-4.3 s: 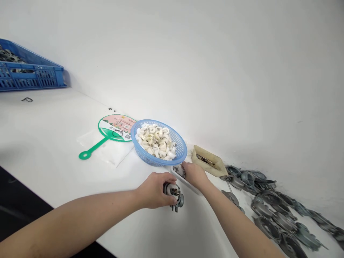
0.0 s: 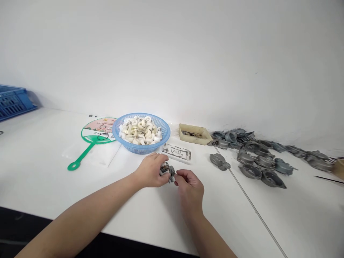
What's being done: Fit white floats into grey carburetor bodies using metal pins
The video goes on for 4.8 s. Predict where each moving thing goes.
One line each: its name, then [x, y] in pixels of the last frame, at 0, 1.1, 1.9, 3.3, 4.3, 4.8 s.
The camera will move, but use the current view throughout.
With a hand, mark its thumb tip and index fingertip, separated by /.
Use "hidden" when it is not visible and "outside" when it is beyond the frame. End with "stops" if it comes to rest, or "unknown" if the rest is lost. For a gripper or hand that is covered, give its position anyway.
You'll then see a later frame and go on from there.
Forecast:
left hand: [166, 173]/[167, 162] [167, 173]/[168, 163] [167, 174]/[168, 163] [166, 175]/[168, 166] [160, 178]/[162, 166] [159, 178]/[162, 167]
right hand: [176, 174]/[175, 174] [173, 175]/[174, 177] [171, 176]/[172, 178] [169, 178]/[172, 177] [168, 179]/[168, 167] [167, 180]/[167, 167]

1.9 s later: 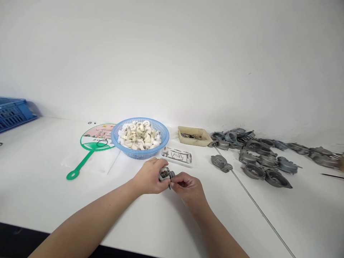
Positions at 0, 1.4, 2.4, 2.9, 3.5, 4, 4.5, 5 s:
left hand: [167, 179]/[167, 168] [166, 181]/[167, 171] [160, 183]/[162, 171] [159, 183]/[161, 172] [163, 184]/[165, 166] [161, 182]/[163, 169] [162, 181]/[162, 176] [162, 182]/[163, 173]
right hand: [171, 181]/[172, 184] [169, 183]/[172, 182] [168, 184]/[167, 171] stops

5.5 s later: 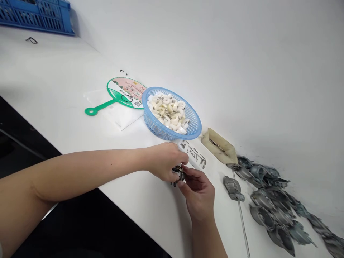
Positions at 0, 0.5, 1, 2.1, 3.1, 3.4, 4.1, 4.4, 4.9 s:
left hand: [176, 174]/[181, 168] [175, 173]/[181, 168] [174, 176]/[183, 169] [172, 177]/[185, 171] stops

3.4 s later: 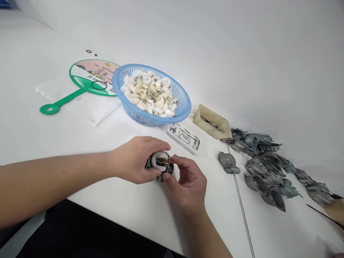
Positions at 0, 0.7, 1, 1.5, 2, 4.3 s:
left hand: [158, 168]/[169, 150] [158, 169]/[169, 151] [158, 169]/[169, 150] [158, 170]/[170, 151] [158, 173]/[171, 154] [154, 145]/[153, 143]
right hand: [166, 172]/[172, 159] [167, 172]/[173, 157] [168, 172]/[175, 157] [169, 172]/[178, 156] [157, 180]/[170, 148] unknown

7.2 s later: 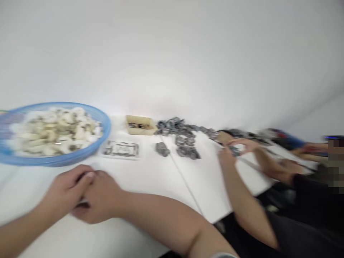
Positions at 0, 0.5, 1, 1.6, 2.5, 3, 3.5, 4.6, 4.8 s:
right hand: [68, 212]/[72, 194] [83, 185]/[73, 177] [82, 187]/[74, 175] [78, 193]/[81, 181] [78, 207]/[82, 190] [78, 203]/[77, 191] [224, 151]/[226, 147] [78, 201]/[81, 189] [81, 195]/[79, 188]

